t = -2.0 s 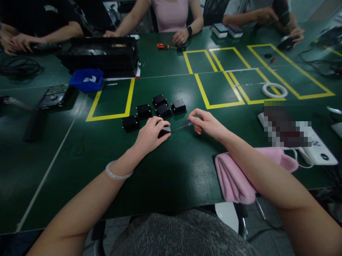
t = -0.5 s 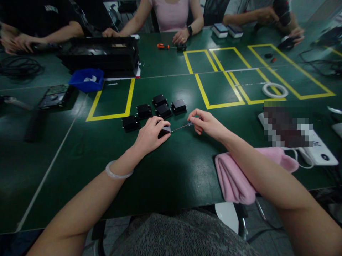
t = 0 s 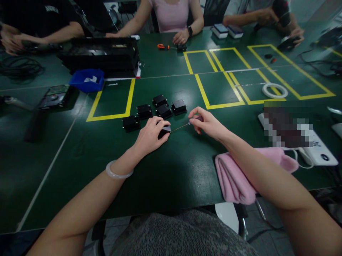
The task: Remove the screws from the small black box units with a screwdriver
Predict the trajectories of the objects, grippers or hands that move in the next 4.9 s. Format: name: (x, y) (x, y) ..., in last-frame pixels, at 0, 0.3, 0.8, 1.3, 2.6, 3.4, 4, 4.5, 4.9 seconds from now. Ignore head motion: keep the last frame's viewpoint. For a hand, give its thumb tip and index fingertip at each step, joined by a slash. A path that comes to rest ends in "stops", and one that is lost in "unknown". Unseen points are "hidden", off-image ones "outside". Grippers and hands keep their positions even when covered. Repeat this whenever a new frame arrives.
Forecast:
small screwdriver: (189, 124) (192, 123) (181, 114) (180, 114) (190, 111) (190, 111) (194, 102) (199, 98) (188, 107)
small black box unit: (179, 107) (179, 107) (179, 107) (179, 107) (179, 107) (179, 107) (179, 107) (196, 125) (195, 128)
small black box unit: (144, 110) (144, 110) (144, 110) (144, 110) (144, 110) (142, 105) (144, 102) stops
left hand: (167, 133)/(169, 125) (169, 132)/(171, 124) (169, 137)/(173, 125) (173, 136)/(173, 133) (172, 154)/(173, 154) (154, 124)/(157, 113) (171, 112)/(175, 103) (194, 129)/(198, 121) (181, 138)/(183, 121)
right hand: (189, 121)/(190, 118) (187, 117)/(194, 121) (172, 118)/(181, 119) (173, 117)/(176, 118) (193, 103)/(193, 109) (191, 102)/(193, 109) (197, 96)/(198, 101) (205, 90)/(204, 98) (191, 100)/(189, 107)

